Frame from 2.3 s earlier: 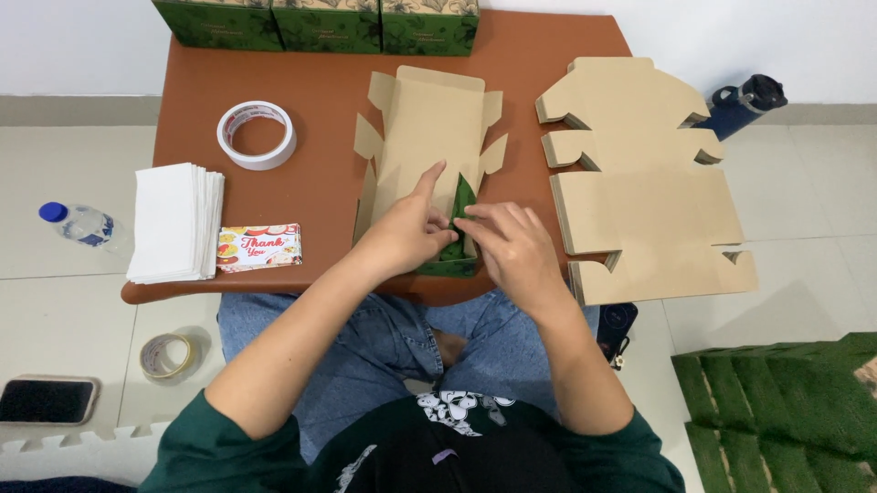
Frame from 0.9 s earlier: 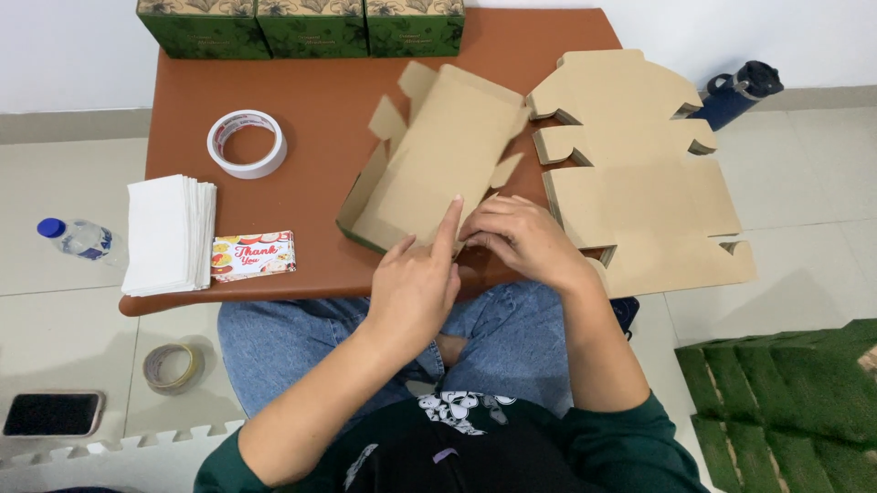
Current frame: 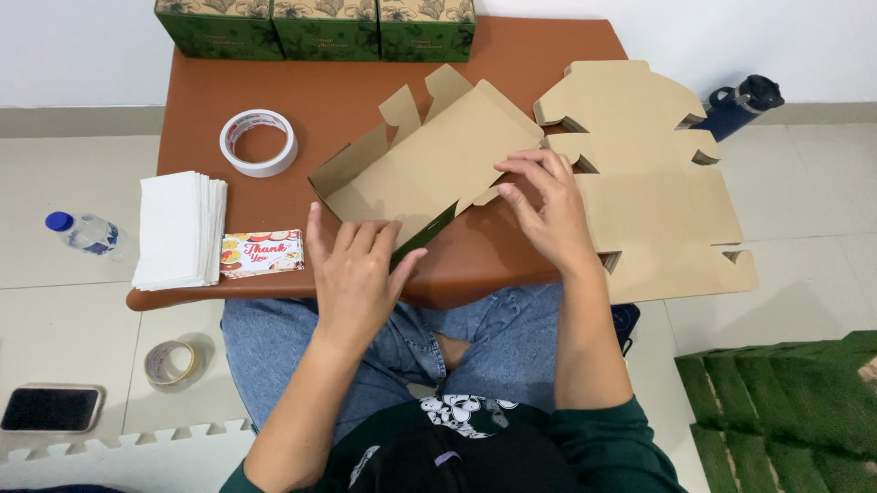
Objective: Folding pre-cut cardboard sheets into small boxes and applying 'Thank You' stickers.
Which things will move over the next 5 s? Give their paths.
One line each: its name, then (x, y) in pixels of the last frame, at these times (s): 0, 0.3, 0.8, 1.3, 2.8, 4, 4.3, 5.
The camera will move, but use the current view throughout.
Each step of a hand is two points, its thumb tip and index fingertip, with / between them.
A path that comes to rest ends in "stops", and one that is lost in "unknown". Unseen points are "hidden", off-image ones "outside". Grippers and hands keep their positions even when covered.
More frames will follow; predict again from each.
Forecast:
green and kraft floral cardboard box: (418, 175) (415, 170) (407, 167) (405, 166) (401, 190) (407, 177) stops
left hand: (421, 247)/(396, 227) (388, 241)/(377, 237) (391, 228)/(384, 229) (397, 234)/(391, 233) (424, 277)/(411, 233) (367, 217)/(361, 217) (389, 223)/(383, 230) (389, 244)/(384, 199)
right hand: (498, 187)/(496, 169) (500, 208)/(489, 193) (467, 207)/(452, 208) (435, 214)/(427, 216) (474, 204)/(457, 195) (417, 251)/(401, 235) (416, 251)/(399, 238) (476, 248)/(461, 241)

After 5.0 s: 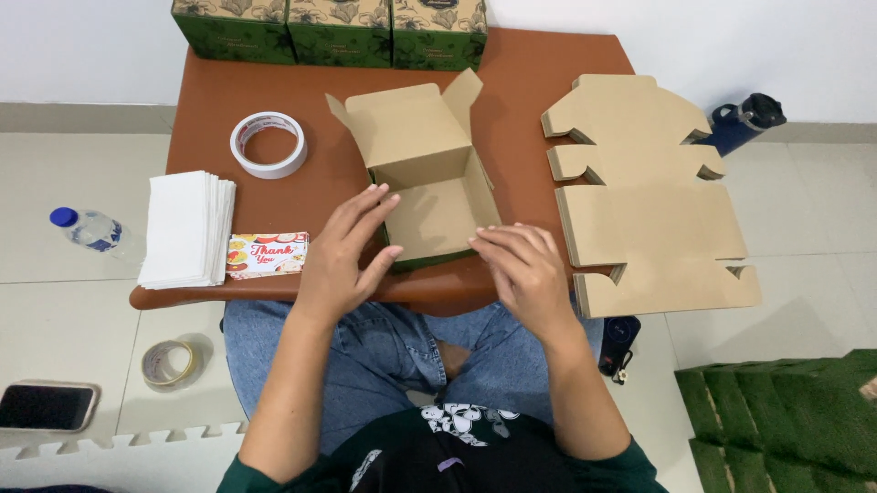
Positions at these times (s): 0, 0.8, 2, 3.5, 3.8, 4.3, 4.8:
green and kraft floral cardboard box: (423, 185) (435, 186) (435, 186) (435, 186) (435, 186) (435, 186) (437, 202)
Thank You sticker: (267, 255) (267, 255) (258, 257) (441, 230) (440, 229) stops
left hand: (401, 245)/(398, 200) (261, 283)/(257, 267) (200, 284)/(193, 263) (411, 217)/(421, 209) (410, 214)/(414, 217) (323, 117)/(334, 108) (361, 92)/(384, 126)
right hand: (485, 251)/(471, 244) (293, 287)/(281, 256) (292, 262)/(283, 260) (462, 213)/(454, 213) (460, 210)/(461, 214) (537, 109)/(535, 112) (488, 98)/(482, 116)

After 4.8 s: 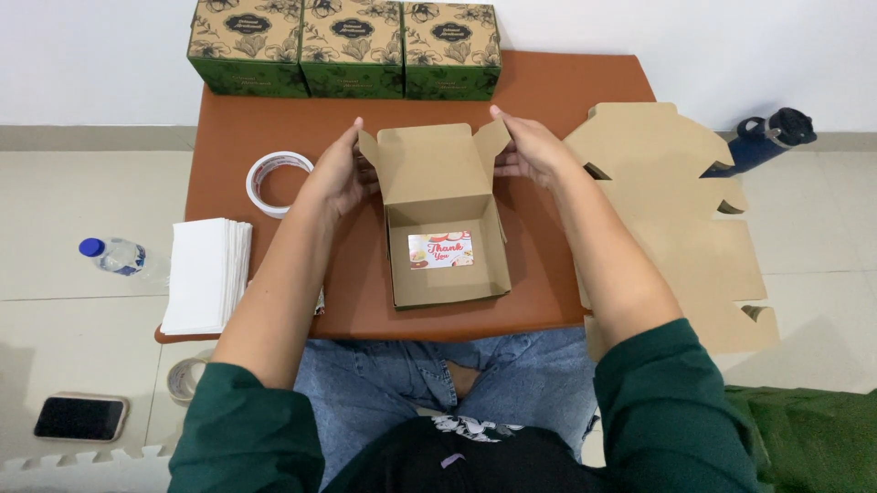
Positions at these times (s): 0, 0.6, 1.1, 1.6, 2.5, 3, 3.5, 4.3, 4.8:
green and kraft floral cardboard box: (441, 219) (442, 217) (445, 257) (448, 256) (445, 262) (446, 264) (447, 262) (449, 251) (509, 183)
left hand: (358, 111)/(385, 142) (370, 147)/(372, 115) (396, 251)/(390, 198) (390, 296)/(407, 244) (424, 320)/(418, 268) (425, 319)/(431, 288) (421, 318)/(429, 286) (406, 310)/(394, 267) (457, 235)/(446, 185)
right hand: (495, 109)/(490, 125) (511, 128)/(506, 115) (503, 231)/(517, 184) (517, 283)/(504, 252) (490, 297)/(491, 282) (493, 299)/(492, 284) (496, 298)/(493, 283) (499, 296)/(510, 263) (555, 245)/(574, 198)

